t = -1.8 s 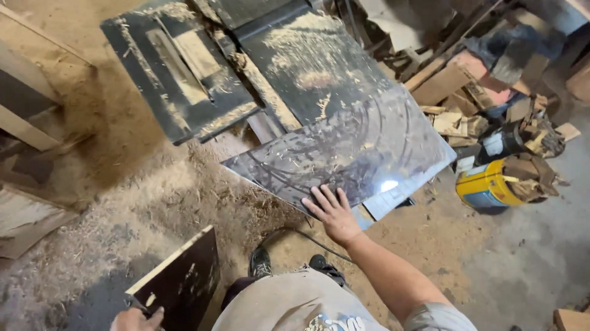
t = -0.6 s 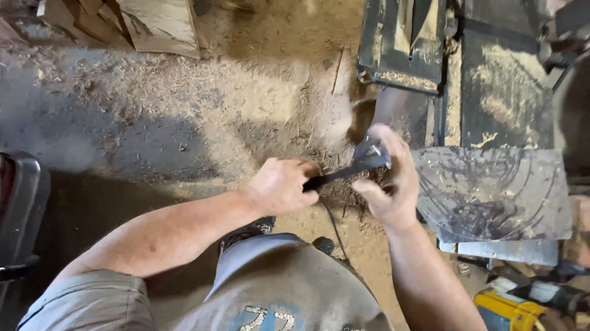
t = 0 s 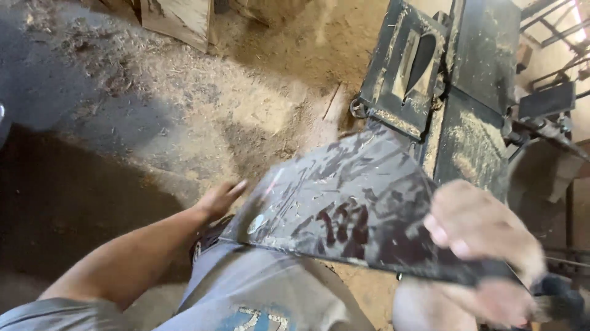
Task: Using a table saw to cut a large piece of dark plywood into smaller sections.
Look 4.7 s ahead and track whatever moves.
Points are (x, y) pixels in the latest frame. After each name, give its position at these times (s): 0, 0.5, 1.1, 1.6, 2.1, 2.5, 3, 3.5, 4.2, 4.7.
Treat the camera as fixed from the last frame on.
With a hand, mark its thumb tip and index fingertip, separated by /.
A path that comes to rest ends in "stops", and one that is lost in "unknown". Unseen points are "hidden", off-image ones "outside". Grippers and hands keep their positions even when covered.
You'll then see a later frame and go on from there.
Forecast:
dark plywood panel with stickers: (327, 202) (332, 197) (294, 129) (320, 158) (322, 147) (322, 155) (320, 156) (303, 151) (308, 153) (315, 151)
left hand: (245, 184)/(243, 186) (243, 184)/(240, 206) (196, 141)/(205, 163) (248, 166)/(253, 191) (259, 162)/(263, 191) (257, 168)/(259, 187) (253, 167)/(257, 188) (245, 162)/(230, 151) (395, 269)/(418, 211) (405, 258)/(427, 200)
right hand: (513, 299)/(457, 245) (556, 318)/(539, 314) (487, 225)/(486, 198) (549, 304)/outside (533, 305)/outside (536, 306)/outside (540, 313)/(583, 230) (543, 311)/outside (547, 320)/(587, 242) (574, 312)/outside

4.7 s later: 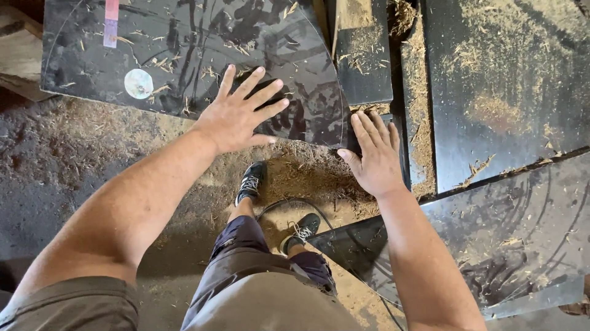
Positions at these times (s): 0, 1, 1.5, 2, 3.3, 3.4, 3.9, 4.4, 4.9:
dark plywood panel with stickers: (194, 51) (198, 44) (199, 36) (199, 31) (198, 19) (198, 18) (199, 13) stops
left hand: (276, 140)/(286, 103) (290, 143)/(300, 89) (288, 140)/(299, 87) (282, 136)/(297, 84) (276, 126)/(294, 76) (275, 126)/(294, 75) (275, 123)/(293, 74) stops
right hand: (338, 151)/(353, 114) (343, 145)/(356, 110) (342, 145)/(355, 110) (342, 143)/(353, 109) (340, 137)/(348, 107) (339, 137)/(347, 107) (338, 135)/(347, 105) stops

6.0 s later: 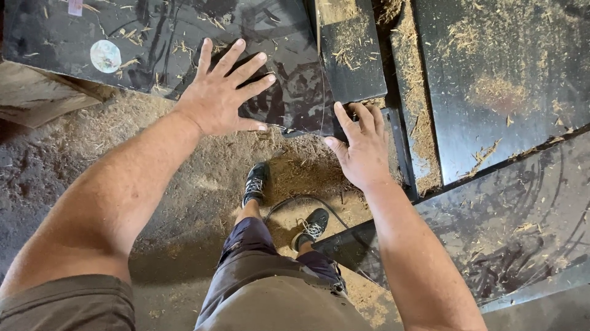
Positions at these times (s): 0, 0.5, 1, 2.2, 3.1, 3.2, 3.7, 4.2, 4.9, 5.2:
dark plywood panel with stickers: (168, 29) (168, 25) (171, 22) (178, 2) outside outside outside outside outside outside
left hand: (263, 130)/(274, 78) (263, 128)/(274, 75) (264, 126)/(274, 72) (266, 121)/(276, 68) (265, 117)/(274, 66) (265, 117)/(274, 65) (265, 115)/(273, 63) (264, 113)/(272, 60) (291, 121)/(291, 72) (294, 117)/(292, 71)
right hand: (327, 137)/(337, 104) (326, 135)/(337, 102) (328, 134)/(338, 100) (330, 131)/(340, 97) (329, 129)/(340, 93) (329, 128)/(340, 93) (328, 127)/(339, 91) (327, 123)/(339, 88) (326, 124)/(336, 89) (333, 124)/(339, 94)

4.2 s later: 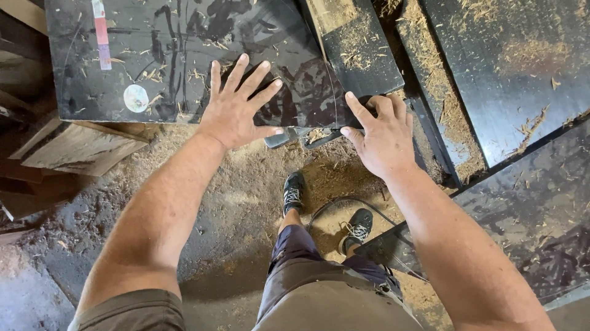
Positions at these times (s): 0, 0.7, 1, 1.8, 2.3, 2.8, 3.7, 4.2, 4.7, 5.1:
dark plywood panel with stickers: (183, 50) (179, 52) (178, 51) (179, 53) (178, 52) (177, 52) (167, 56) (165, 56) (167, 57) (168, 60)
left hand: (282, 133)/(281, 82) (307, 136)/(300, 89) (309, 131)/(300, 88) (309, 131)/(302, 84) (307, 128)/(301, 81) (307, 126)/(300, 79) (302, 123)/(296, 76) (303, 124)/(295, 77) (306, 121)/(296, 78) (307, 120)/(296, 75)
right hand: (344, 130)/(349, 94) (342, 131)/(346, 96) (350, 129)/(350, 99) (354, 127)/(353, 99) (353, 124)/(352, 96) (353, 121)/(352, 92) (349, 116)/(349, 88) (348, 117)/(349, 89) (352, 115)/(351, 91) (353, 110)/(352, 84)

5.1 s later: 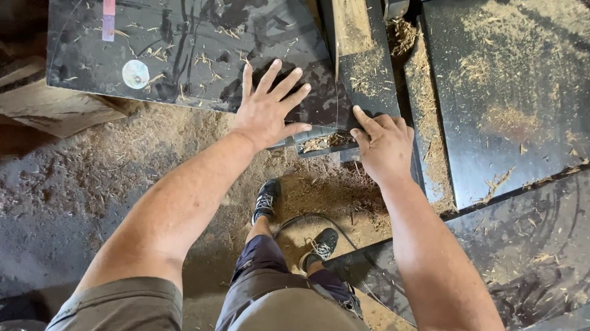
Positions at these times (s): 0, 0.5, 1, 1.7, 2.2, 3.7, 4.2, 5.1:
left hand: (311, 129)/(310, 85) (311, 127)/(310, 83) (311, 125)/(309, 81) (311, 121)/(309, 78) (311, 119)/(308, 76) (310, 113)/(305, 70) (310, 111)/(306, 67) (310, 107)/(306, 63)
right hand: (354, 131)/(358, 107) (354, 128)/(358, 104) (356, 124)/(358, 102) (355, 122)/(359, 99) (356, 120)/(359, 97) (353, 112)/(357, 90) (354, 111)/(358, 88) (353, 107)/(358, 83)

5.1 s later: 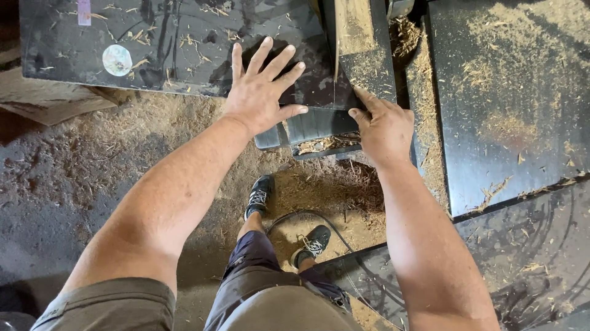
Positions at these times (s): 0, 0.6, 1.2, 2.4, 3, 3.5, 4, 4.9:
dark plywood panel with stickers: (173, 23) (171, 19) (168, 16) (167, 9) outside outside outside outside
left hand: (307, 112)/(304, 64) (306, 107)/(302, 59) (304, 105)/(301, 56) (302, 99)/(298, 50) (292, 99)/(295, 49) (278, 90)/(294, 43) (274, 91)/(288, 50) (235, 72)/(247, 38)
right hand: (352, 113)/(358, 88) (356, 107)/(357, 86) (355, 104)/(358, 85) (353, 96)/(355, 78) (307, 129)/(307, 114) (226, 86)/(238, 38) (226, 77)/(239, 40) (219, 37)/(242, 4)

